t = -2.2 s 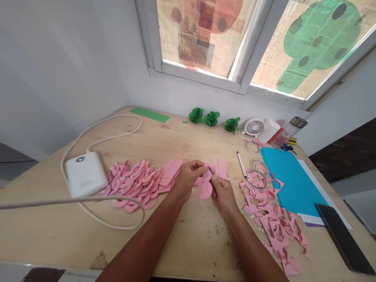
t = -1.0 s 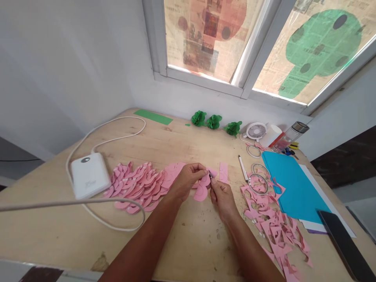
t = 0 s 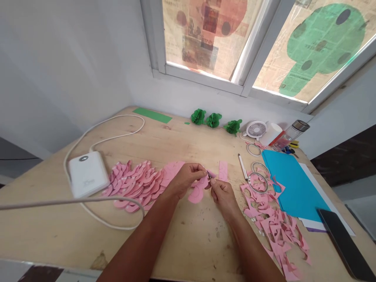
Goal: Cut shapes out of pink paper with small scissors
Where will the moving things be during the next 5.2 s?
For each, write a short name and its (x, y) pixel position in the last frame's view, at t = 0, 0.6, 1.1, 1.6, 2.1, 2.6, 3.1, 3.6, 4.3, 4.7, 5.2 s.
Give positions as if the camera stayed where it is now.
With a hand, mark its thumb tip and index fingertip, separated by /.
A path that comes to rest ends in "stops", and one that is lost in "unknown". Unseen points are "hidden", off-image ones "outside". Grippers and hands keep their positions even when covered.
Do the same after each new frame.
small dark scissors: (210, 179) (209, 178) (214, 176) (230, 173) (228, 174) (222, 178) (216, 179) stops
pink paper piece with curved cuts: (199, 188) (199, 188) (203, 177) (214, 171) (212, 173) (207, 165) (206, 163) (209, 165) stops
left hand: (209, 174)/(206, 178) (209, 174)/(205, 179) (204, 164)/(203, 166) (209, 167)/(205, 168) (216, 173)/(213, 176) (208, 166)/(205, 166) (209, 166)/(205, 166) (211, 167)/(207, 169) stops
right hand: (212, 179)/(207, 190) (211, 179)/(206, 191) (215, 177)/(211, 186) (221, 175)/(226, 182) (220, 176)/(221, 179) (225, 175)/(215, 179) (219, 177)/(208, 183) stops

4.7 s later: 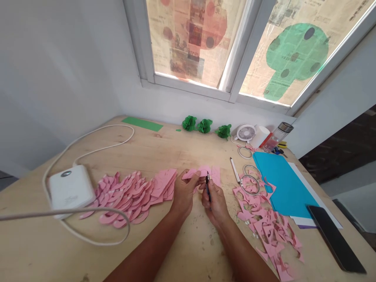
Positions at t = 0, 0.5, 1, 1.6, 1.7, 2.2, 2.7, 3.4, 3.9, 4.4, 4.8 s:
left hand: (202, 173)/(198, 175) (202, 173)/(198, 175) (201, 173)/(198, 173) (200, 172)/(199, 174) (200, 173)/(199, 175) (205, 176)/(203, 181) (203, 177)/(203, 179) (202, 175)/(197, 179) (201, 175)/(194, 179) stops
right hand: (211, 181)/(201, 189) (211, 181)/(202, 189) (210, 181)/(202, 190) (208, 181)/(202, 191) (208, 180)/(202, 191) (208, 181)/(202, 191) (208, 181)/(202, 192) (207, 182)/(200, 192) (206, 182)/(200, 193) (205, 182)/(200, 193) (203, 183)/(199, 194)

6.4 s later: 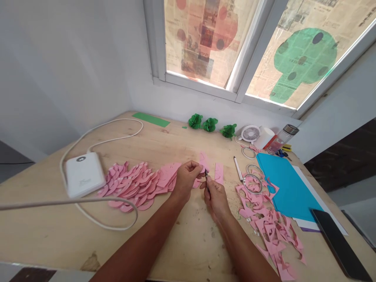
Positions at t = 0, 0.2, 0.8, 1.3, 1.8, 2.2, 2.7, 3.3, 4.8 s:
pink paper piece with curved cuts: (203, 162) (205, 162) (204, 162) (205, 162) (207, 162) (208, 162) (209, 163) (212, 163) (213, 166)

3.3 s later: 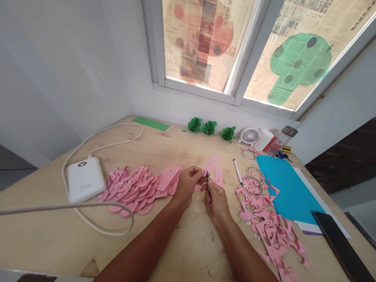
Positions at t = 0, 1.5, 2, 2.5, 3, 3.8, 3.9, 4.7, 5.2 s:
small dark scissors: (207, 182) (206, 182) (206, 181) (206, 181) (206, 181) (206, 181) (206, 181) (213, 180) (243, 176)
pink paper piece with curved cuts: (210, 166) (211, 169) (212, 170) (212, 171) (212, 172) (212, 173) (212, 173) (211, 171) (217, 177)
left hand: (206, 172)/(204, 175) (206, 172)/(204, 176) (205, 172)/(203, 176) (206, 172)/(203, 176) (206, 172)/(203, 177) (206, 172)/(203, 177) (206, 172)/(203, 177) (204, 170)/(201, 173) (221, 190)/(221, 192)
right hand: (209, 179)/(203, 190) (209, 179)/(202, 190) (209, 179)/(202, 190) (208, 180)/(202, 190) (207, 180)/(202, 190) (208, 179)/(202, 190) (208, 179)/(202, 189) (217, 176)/(208, 184) (249, 173)/(237, 175)

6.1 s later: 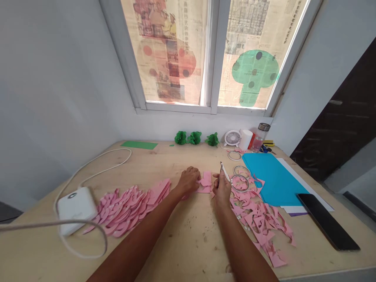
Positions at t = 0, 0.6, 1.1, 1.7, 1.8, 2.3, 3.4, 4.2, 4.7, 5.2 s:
small dark scissors: (220, 172) (211, 173) (209, 177) (210, 178) (211, 178) (212, 178) (205, 181) (200, 183) (204, 181) (207, 180)
pink paper piece with curved cuts: (204, 181) (200, 185) (198, 185) (199, 185) (199, 185) (198, 184) (190, 185) (187, 178) (195, 180) (198, 179)
left hand: (195, 183)/(199, 182) (192, 189)/(194, 186) (193, 186)/(194, 183) (190, 188)/(195, 185) (188, 188)/(193, 182) (193, 189)/(194, 179) (188, 182)/(183, 174) (189, 183)/(187, 184) (194, 188)/(192, 190) (195, 187)/(193, 189)
right hand: (223, 172)/(215, 176) (208, 177)/(206, 182) (202, 180)/(203, 182) (203, 181)/(204, 182) (204, 181)/(204, 181) (205, 181)/(205, 180) (197, 185)/(199, 186) (194, 187)/(195, 188) (197, 185)/(199, 188) (200, 183)/(202, 187)

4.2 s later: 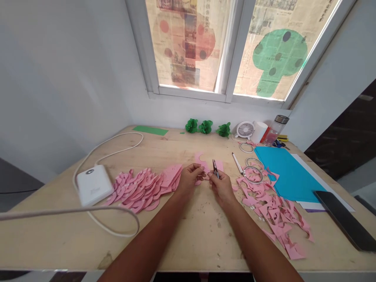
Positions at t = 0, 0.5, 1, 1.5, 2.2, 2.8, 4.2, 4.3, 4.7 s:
small dark scissors: (216, 169) (220, 168) (223, 167) (217, 167) (208, 177) (209, 178) (206, 172) stops
pink paper piece with curved cuts: (203, 163) (210, 166) (214, 165) (209, 162) (207, 160) stops
left hand: (205, 168)/(202, 170) (210, 174)/(208, 176) (211, 173)/(208, 174) (203, 167)/(201, 169) (200, 164)/(198, 166) stops
right hand: (209, 173)/(210, 174) (213, 171)/(214, 175) (215, 170)/(217, 174) (212, 170)/(211, 174) (207, 172)/(202, 179) (207, 173)/(202, 178) (206, 172)/(201, 180) stops

